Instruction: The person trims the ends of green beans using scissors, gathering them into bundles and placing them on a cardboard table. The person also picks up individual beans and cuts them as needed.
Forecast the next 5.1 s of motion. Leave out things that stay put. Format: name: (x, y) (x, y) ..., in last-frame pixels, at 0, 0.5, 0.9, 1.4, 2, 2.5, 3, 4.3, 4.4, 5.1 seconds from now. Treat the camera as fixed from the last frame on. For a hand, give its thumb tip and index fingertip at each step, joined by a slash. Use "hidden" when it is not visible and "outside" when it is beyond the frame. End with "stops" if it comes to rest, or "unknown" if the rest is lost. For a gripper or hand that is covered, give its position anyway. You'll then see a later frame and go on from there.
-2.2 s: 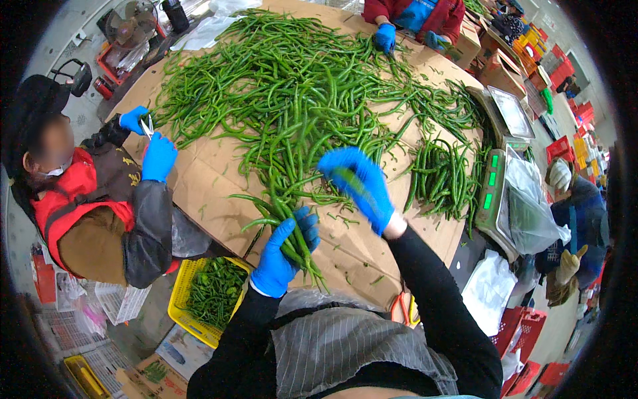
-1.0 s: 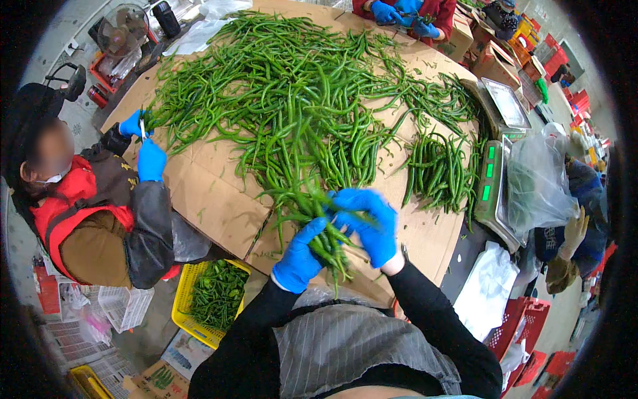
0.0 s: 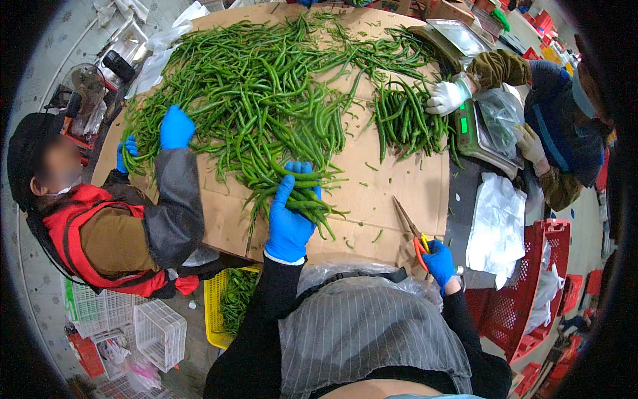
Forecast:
scissors with orange and yellow handles: (417, 237) (376, 238) (380, 231) (369, 235) (369, 234) (373, 238) (369, 240) (375, 229) (381, 230) (384, 218)
bunch of green beans: (297, 195) (298, 193) (288, 191) (294, 190) (294, 190) (295, 190) (297, 191) (299, 190) (299, 190) (312, 203)
left hand: (287, 180)/(289, 163) (276, 181)/(281, 166) (267, 181)/(273, 165) (278, 180)/(284, 163) (280, 181)/(283, 165) (276, 179)/(283, 164) (282, 180)/(288, 167) (292, 182)/(287, 159) (289, 182)/(285, 159) (311, 188)/(312, 171)
right hand: (418, 253)/(424, 242) (368, 261)/(384, 234) (370, 253)/(387, 230) (359, 258)/(377, 232) (361, 257)/(376, 238) (364, 259)/(377, 236) (358, 261)/(376, 246) (367, 252)/(379, 226) (370, 253)/(382, 228) (374, 237)/(390, 228)

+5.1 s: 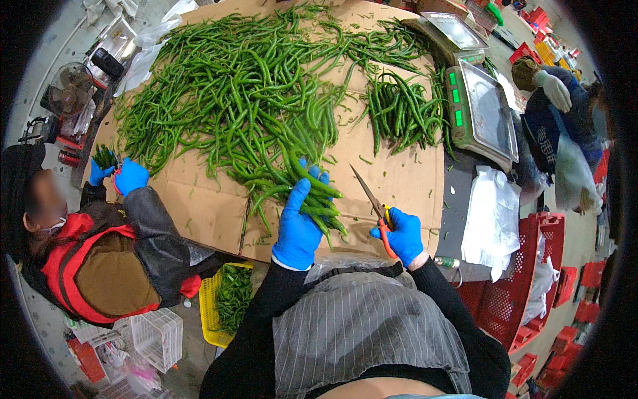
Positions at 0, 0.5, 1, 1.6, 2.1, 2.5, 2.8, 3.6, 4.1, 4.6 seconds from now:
scissors with orange and yellow handles: (381, 212) (398, 218) (398, 218) (398, 218) (398, 218) (376, 216) (422, 209) (429, 215) stops
bunch of green beans: (307, 198) (336, 204) (354, 193) (443, 95) (418, 101) hidden hidden hidden hidden hidden
bunch of green beans: hidden hidden hidden hidden hidden hidden hidden hidden (286, 211) (222, 251)
left hand: (305, 183)/(306, 164) (356, 209)/(351, 183) (370, 214)/(372, 203) (358, 209)/(361, 190) (332, 202)/(336, 188) (314, 197)/(318, 187) (385, 254)/(397, 236) (311, 268)/(309, 249) (279, 259)/(264, 237) (236, 240)/(236, 222)
right hand: (370, 232)/(386, 222) (347, 233)/(371, 180) (345, 225)/(375, 176) (430, 114)/(460, 92) (421, 110)/(437, 92) (387, 242)/(390, 211) (417, 223)/(428, 203) (397, 192)/(396, 175) (292, 224)/(293, 216) (271, 210)/(253, 204)

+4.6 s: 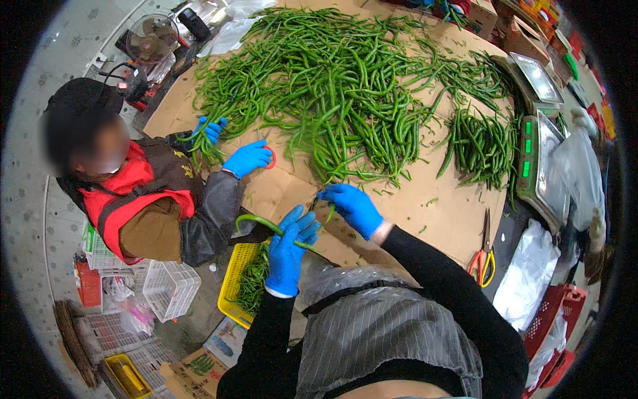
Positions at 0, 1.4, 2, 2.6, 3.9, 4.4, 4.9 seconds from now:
bunch of green beans: (281, 231) (333, 215) (338, 226) (353, 226) (348, 265) (358, 244) (353, 243)
left hand: (299, 226)/(302, 208) (343, 208)/(346, 190) (342, 219)/(350, 207) (364, 219)/(373, 203) (353, 254)/(365, 242) (368, 241)/(380, 229) (362, 238)/(372, 225)
right hand: (339, 207)/(325, 196) (412, 185)/(404, 171) (353, 166)/(349, 162) (410, 194)/(406, 181) (390, 181)/(389, 178) (386, 248)/(379, 227) (449, 208)/(438, 200)

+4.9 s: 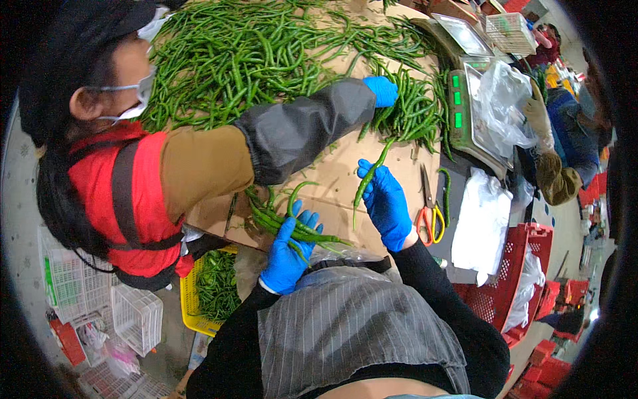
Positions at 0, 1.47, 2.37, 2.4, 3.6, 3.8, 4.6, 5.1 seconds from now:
bunch of green beans: (284, 227) (258, 213) (236, 243) (235, 244) (247, 232) (246, 229) (273, 226) (271, 222)
curled green bean: hidden hidden hidden hidden (312, 189) (331, 163) hidden hidden
left hand: (291, 220)/(300, 205) (276, 205)/(277, 191) (238, 233)/(239, 225) (238, 233)/(239, 226) (248, 225)/(248, 213) (252, 224)/(253, 212) (276, 220)/(276, 207) (279, 221)/(277, 209)
right hand: (377, 171)/(364, 165) (344, 144)/(335, 136) (252, 193)/(252, 185) (253, 190)/(252, 183) (335, 198)/(334, 192) (345, 183)/(336, 185) (313, 208)/(312, 209) (312, 210)/(311, 202)

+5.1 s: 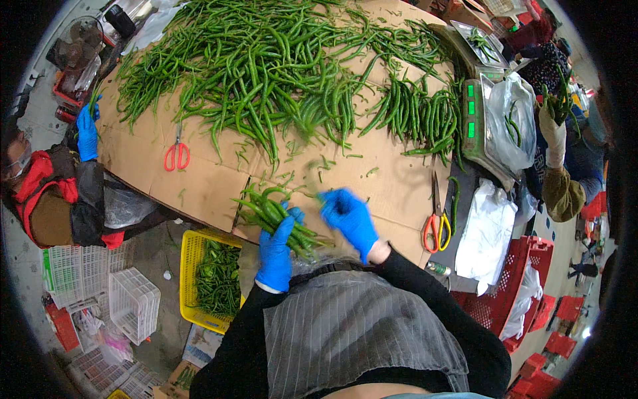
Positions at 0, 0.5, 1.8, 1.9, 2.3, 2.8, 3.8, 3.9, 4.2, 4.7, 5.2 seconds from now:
bunch of green beans: (281, 221) (182, 239) (294, 202) (298, 201) (276, 196) (263, 200) (249, 201) (253, 197) (273, 191) (269, 196) (292, 186)
left hand: (290, 221)/(287, 208) (185, 241)/(183, 212) (292, 195)/(299, 183) (297, 202)/(301, 189) (286, 203)/(290, 186) (276, 203)/(276, 185) (259, 202)/(255, 185) (265, 198)/(261, 178) (285, 195)/(275, 169) (276, 194)/(277, 174) (298, 181)/(300, 165)
right hand: (323, 211)/(323, 203) (304, 185)/(306, 168) (313, 188)/(300, 177) (303, 196)/(288, 184) (297, 103)/(294, 99) (326, 149)/(332, 146) (287, 110)/(282, 108) (293, 115)/(283, 110) (291, 187)/(274, 173) (296, 88)/(301, 83) (358, 161)/(347, 149)

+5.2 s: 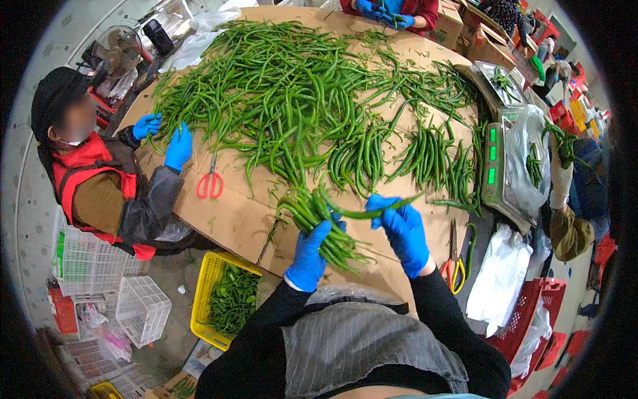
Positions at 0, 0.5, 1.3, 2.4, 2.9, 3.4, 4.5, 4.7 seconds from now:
scissors with orange and yellow handles: (453, 261) (453, 261) (453, 261) (453, 260) (431, 270) (386, 273) (388, 261) (389, 248)
bunch of green beans: (321, 227) (318, 227) (285, 231) (322, 190) (296, 192) (300, 206) (310, 204) (309, 205)
long green bean: (374, 212) (360, 249) hidden hidden hidden hidden hidden hidden
left hand: (327, 224)/(329, 209) (339, 236)/(332, 210) (295, 231)/(293, 209) (320, 203)/(313, 179) (275, 183)/(284, 152) (258, 189)/(275, 167) (276, 187)/(293, 167) (282, 188)/(295, 170)
right hand: (384, 212)/(374, 198) (363, 253)/(361, 239) (366, 145)/(357, 136) (445, 277)/(457, 268) (405, 276)/(417, 262) (361, 280)/(382, 252) (365, 265)/(380, 251) (365, 254)/(383, 242)

